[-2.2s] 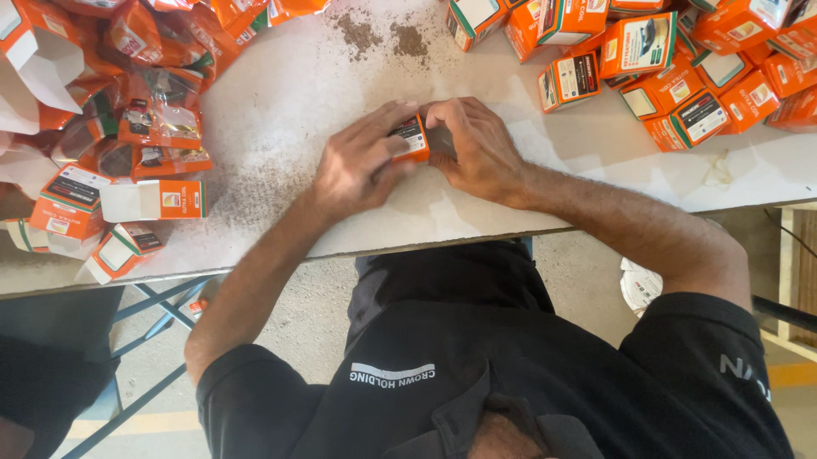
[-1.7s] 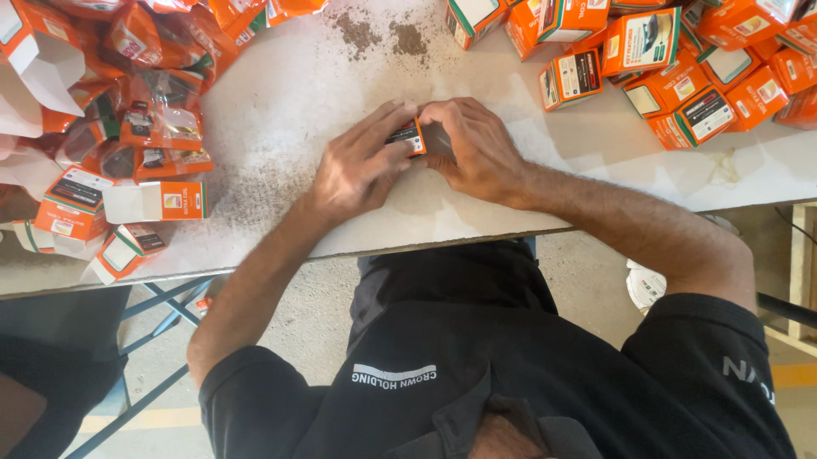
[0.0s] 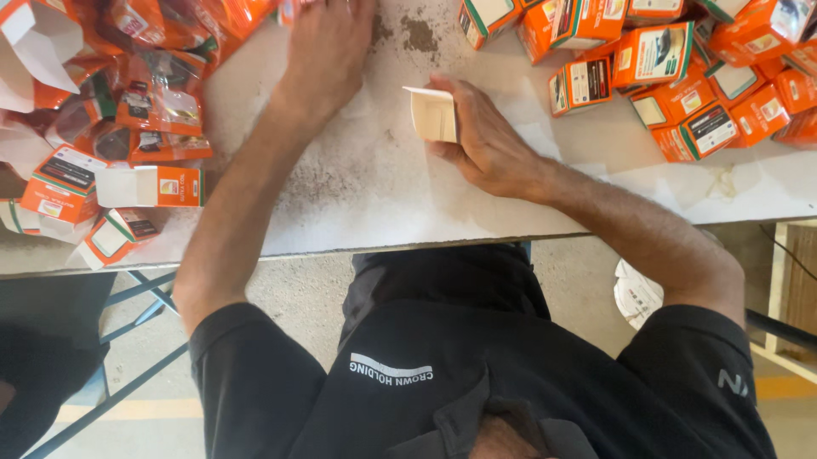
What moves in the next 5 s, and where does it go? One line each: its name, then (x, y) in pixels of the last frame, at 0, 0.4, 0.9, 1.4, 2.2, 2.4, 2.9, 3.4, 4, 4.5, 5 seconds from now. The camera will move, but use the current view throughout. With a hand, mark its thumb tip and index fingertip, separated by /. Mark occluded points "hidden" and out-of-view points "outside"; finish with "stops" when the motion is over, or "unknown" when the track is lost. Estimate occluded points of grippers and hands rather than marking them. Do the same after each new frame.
small orange carton: (434, 116) (424, 131) (420, 119) (421, 117) (423, 124) (424, 127) (432, 126) (424, 130) (497, 59) stops
small orange carton: (158, 186) (158, 186) (158, 186) (158, 186) (158, 186) (158, 186) (158, 186) (158, 186) (305, 158) (422, 118) (422, 129)
orange plastic parts pouch: (291, 10) (360, 109) (419, 122) (418, 120) hidden hidden hidden hidden hidden hidden hidden
orange plastic parts pouch: hidden (328, 73) (328, 73) (328, 73) (328, 73) (328, 73) (328, 73) (328, 73) (328, 73) (343, 66) (384, 156)
left hand: (348, 37)/(358, 6) (360, 130)/(361, 113) (411, 155)/(419, 130) (429, 114)/(424, 100) (422, 111)/(412, 106) (422, 121)/(422, 110) (431, 146)/(420, 133) (401, 168)/(412, 145) (352, 198)/(357, 180) (354, 93)/(350, 42) (390, 170)/(381, 158)
right hand: (430, 148)/(440, 81) (431, 165)/(435, 112) (433, 163)/(437, 108) (438, 161)/(444, 90) (433, 153)/(436, 122) (433, 154)/(456, 120) (434, 152)/(458, 114) (436, 156)/(429, 111) (417, 205)/(407, 123) (434, 146)/(431, 92) (434, 157)/(428, 107)

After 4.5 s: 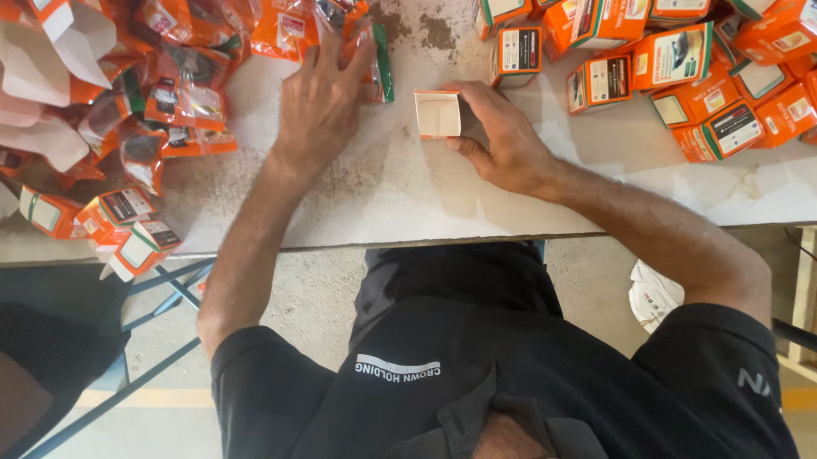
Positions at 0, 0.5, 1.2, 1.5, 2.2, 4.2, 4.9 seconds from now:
small orange carton: hidden hidden hidden hidden hidden (371, 35) (435, 115)
orange plastic parts pouch: (361, 64) (400, 152) (433, 128) (427, 123) hidden hidden hidden
orange plastic parts pouch: (338, 13) (338, 13) (338, 13) (338, 13) (338, 13) hidden (370, 45)
left hand: (371, 90)/(369, 39) (405, 167)/(397, 154) (432, 124)/(429, 102) (432, 114)/(429, 103) (431, 125)/(434, 116) (367, 36)/outside (376, 59)/(351, 14)
right hand: (449, 143)/(448, 89) (449, 155)/(444, 104) (449, 157)/(444, 102) (445, 153)/(455, 94) (448, 156)/(438, 124) (435, 146)/(459, 82) (438, 149)/(450, 96)

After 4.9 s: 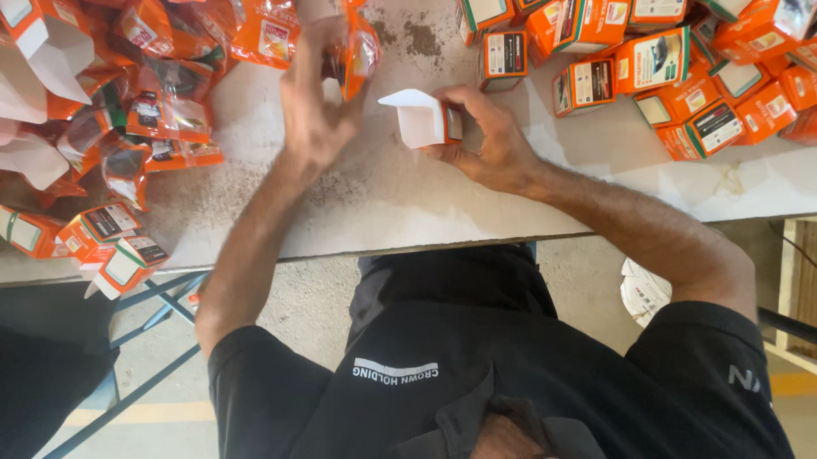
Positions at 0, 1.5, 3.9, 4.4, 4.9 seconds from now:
small orange carton: hidden hidden hidden (400, 126) (398, 152)
orange plastic parts pouch: (356, 54) (419, 123) hidden hidden hidden
orange plastic parts pouch: (267, 34) (267, 34) (267, 34) (267, 34) (297, 47)
left hand: (362, 68)/(336, 24) (409, 125)/(419, 109) unknown
right hand: (427, 155)/(437, 103) (438, 151)/(432, 113) (464, 100)/(501, 43) (425, 141)/(447, 93) (452, 127)/(459, 54)

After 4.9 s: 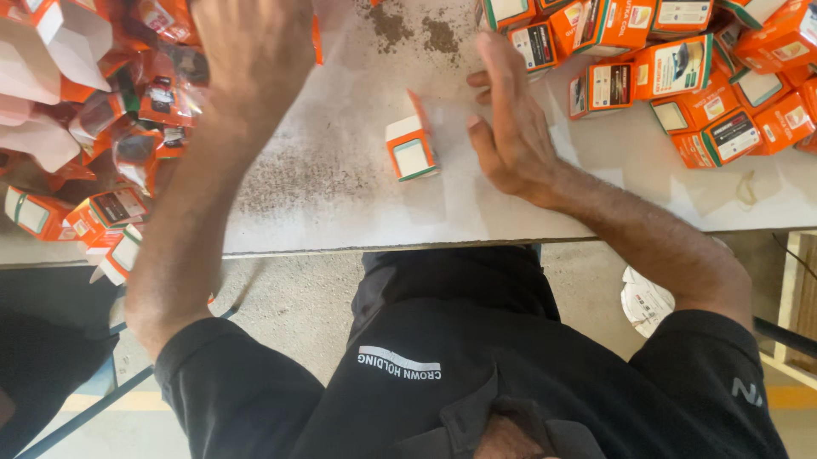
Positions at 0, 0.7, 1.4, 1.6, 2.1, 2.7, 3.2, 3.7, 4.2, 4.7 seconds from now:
small orange carton: (411, 148) (425, 109) (423, 104) (421, 113) (417, 118) (415, 118) (420, 121) (429, 137) (422, 128) hidden
orange plastic parts pouch: (314, 38) (349, 82) (428, 120) (433, 128) (426, 133) (414, 119) hidden hidden hidden hidden
left hand: (308, 10)/outside (358, 71)/(340, 58) (425, 144)/(427, 134) (427, 168)/(421, 144) (426, 132)/(422, 114) (426, 110)/(413, 102) (418, 105)/(415, 106) (425, 164)/(429, 133) (420, 157)/(424, 138) (338, 80)/(309, 34)
right hand: (466, 125)/(479, 52) (429, 147)/(438, 124) (436, 156)/(432, 105) (439, 152)/(430, 106) (438, 157)/(431, 103) (427, 152)/(441, 97) (431, 152)/(431, 123) (442, 150)/(448, 108) (431, 153)/(435, 105) (549, 24)/outside

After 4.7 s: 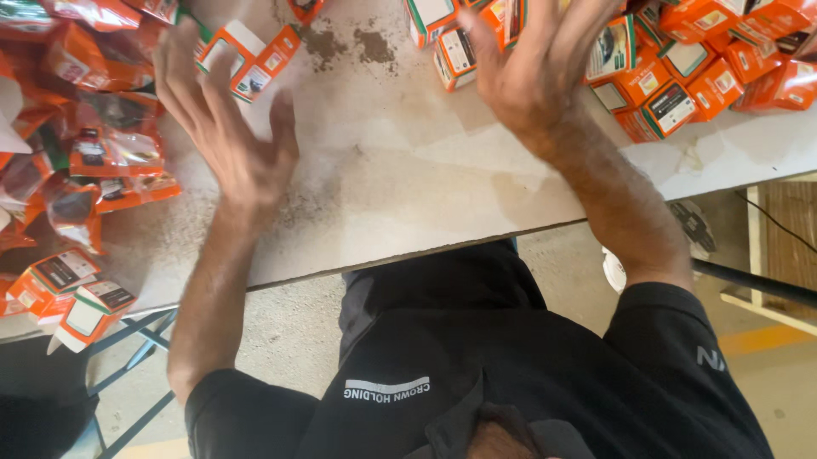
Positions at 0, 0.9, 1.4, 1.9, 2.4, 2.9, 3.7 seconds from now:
small orange carton: (243, 61) (382, 94) (393, 100) (390, 79) (392, 79) (385, 87) (386, 90)
orange plastic parts pouch: (304, 9) outside (339, 112) (396, 102) (397, 83) (381, 98) hidden
left hand: (275, 104)/(233, 62) (313, 12)/outside (342, 123)/(341, 118) (397, 105)/(395, 87) (377, 74)/(375, 23) (360, 73)/(355, 42) (368, 83)/(364, 44)
right hand: (475, 22)/outside (380, 134)/(391, 66) (392, 141)/(393, 81) (393, 135)/(394, 81) (396, 123)/(411, 59) (397, 121)/(379, 79) (401, 123)/(383, 83)

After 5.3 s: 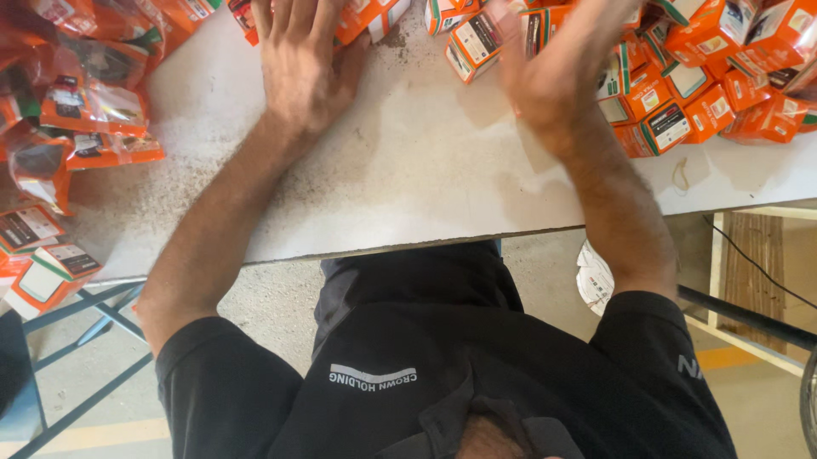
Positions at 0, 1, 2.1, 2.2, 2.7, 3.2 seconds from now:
small orange carton: hidden (392, 119) (406, 96) (405, 100) (402, 100) (401, 110)
orange plastic parts pouch: (244, 18) hidden (405, 101) (408, 100) (394, 111) hidden
right hand: (509, 21)/outside (412, 97)/(415, 85) (422, 85)/(417, 80) (421, 87)/(410, 77) (402, 94)/(411, 75) (410, 105)/(408, 88)

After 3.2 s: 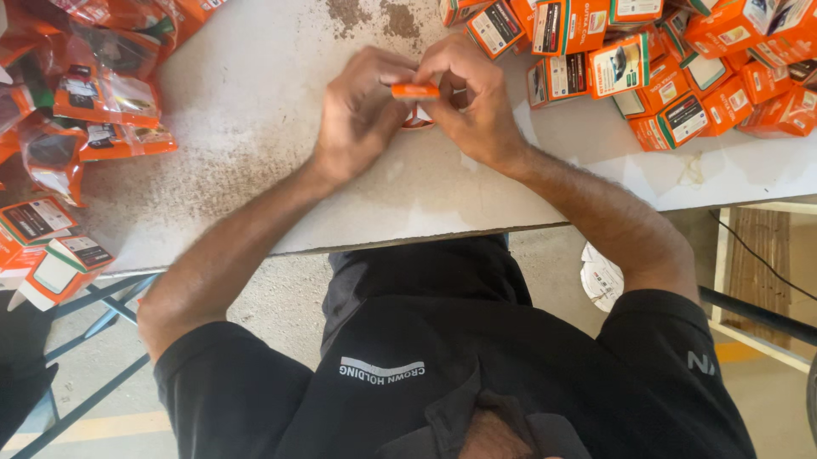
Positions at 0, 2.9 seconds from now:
right hand: (424, 97)/(422, 80) (403, 137)/(411, 72)

